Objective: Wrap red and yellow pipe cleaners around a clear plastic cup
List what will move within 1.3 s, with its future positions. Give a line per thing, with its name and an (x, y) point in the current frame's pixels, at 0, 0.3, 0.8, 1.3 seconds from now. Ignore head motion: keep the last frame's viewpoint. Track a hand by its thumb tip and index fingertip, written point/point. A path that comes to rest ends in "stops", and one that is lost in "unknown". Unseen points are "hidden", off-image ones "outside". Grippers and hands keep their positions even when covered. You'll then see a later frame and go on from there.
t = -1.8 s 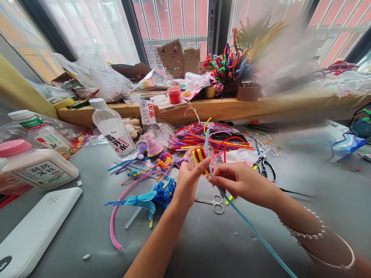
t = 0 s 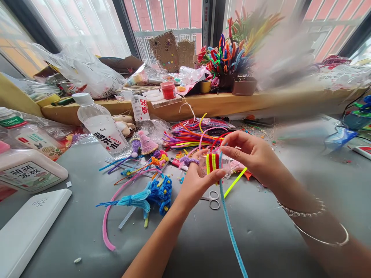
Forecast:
long light blue pipe cleaner: (227, 216) (216, 217) (224, 215) (223, 217)
left hand: (225, 167)/(208, 149) (219, 162)/(206, 147) (224, 170)/(204, 144) (221, 165)/(203, 146)
right hand: (221, 149)/(223, 149) (218, 152)/(220, 150) (219, 149)/(218, 151) (216, 154)/(217, 156)

